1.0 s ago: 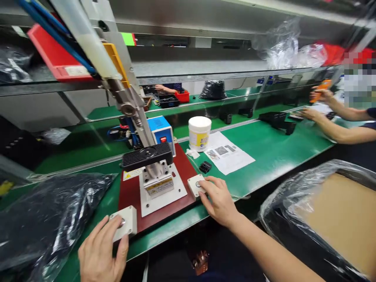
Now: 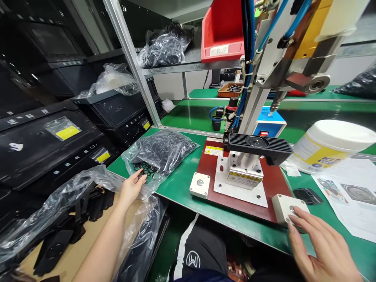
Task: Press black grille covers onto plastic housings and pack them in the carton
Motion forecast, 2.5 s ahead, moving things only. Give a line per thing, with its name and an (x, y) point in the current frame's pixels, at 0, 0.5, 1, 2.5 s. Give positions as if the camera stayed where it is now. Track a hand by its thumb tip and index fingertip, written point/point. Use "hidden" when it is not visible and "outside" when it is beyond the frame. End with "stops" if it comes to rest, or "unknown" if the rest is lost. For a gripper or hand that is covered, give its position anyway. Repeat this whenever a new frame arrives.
black rubber ring: (141, 173) (151, 164) (158, 156) hidden
left hand: (145, 175)/(143, 169) (150, 166)/(151, 161) (159, 156)/(160, 155) (205, 190)/(215, 185)
right hand: (288, 228)/(288, 217) (290, 229)/(291, 217) (293, 231)/(292, 219) (298, 233)/(295, 219)

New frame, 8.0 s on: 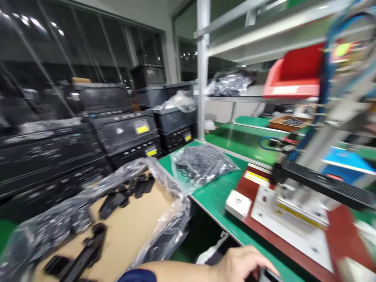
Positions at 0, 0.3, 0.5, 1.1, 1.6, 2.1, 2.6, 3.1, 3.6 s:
black rectangular plastic housing: hidden outside outside (332, 179) (325, 179) (324, 180) (325, 182) (318, 176) (320, 178)

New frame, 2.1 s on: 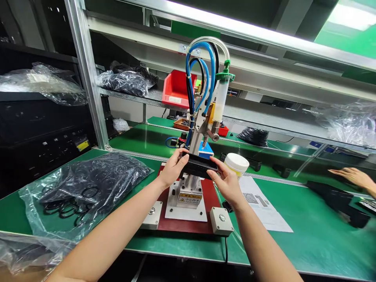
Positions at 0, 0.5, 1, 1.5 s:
right hand: (208, 169)/(208, 157) (203, 177)/(207, 159) (213, 164)/(204, 157) (214, 163)/(203, 158)

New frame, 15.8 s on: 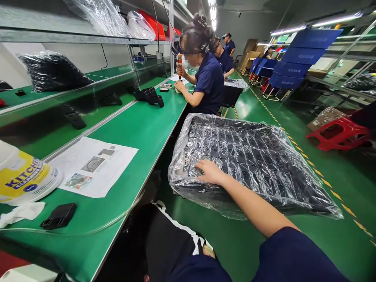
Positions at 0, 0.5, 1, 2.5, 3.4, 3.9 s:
small clear plastic bag: (193, 169) (193, 169) (188, 165) (186, 208) hidden hidden
small clear bag with black part: hidden hidden hidden (205, 167) (208, 167) (213, 170)
right hand: (196, 177)/(193, 167) (183, 173)/(185, 175) (187, 157)/(188, 163) (203, 179)/(208, 177) (210, 166)/(218, 170) (215, 160)/(220, 167)

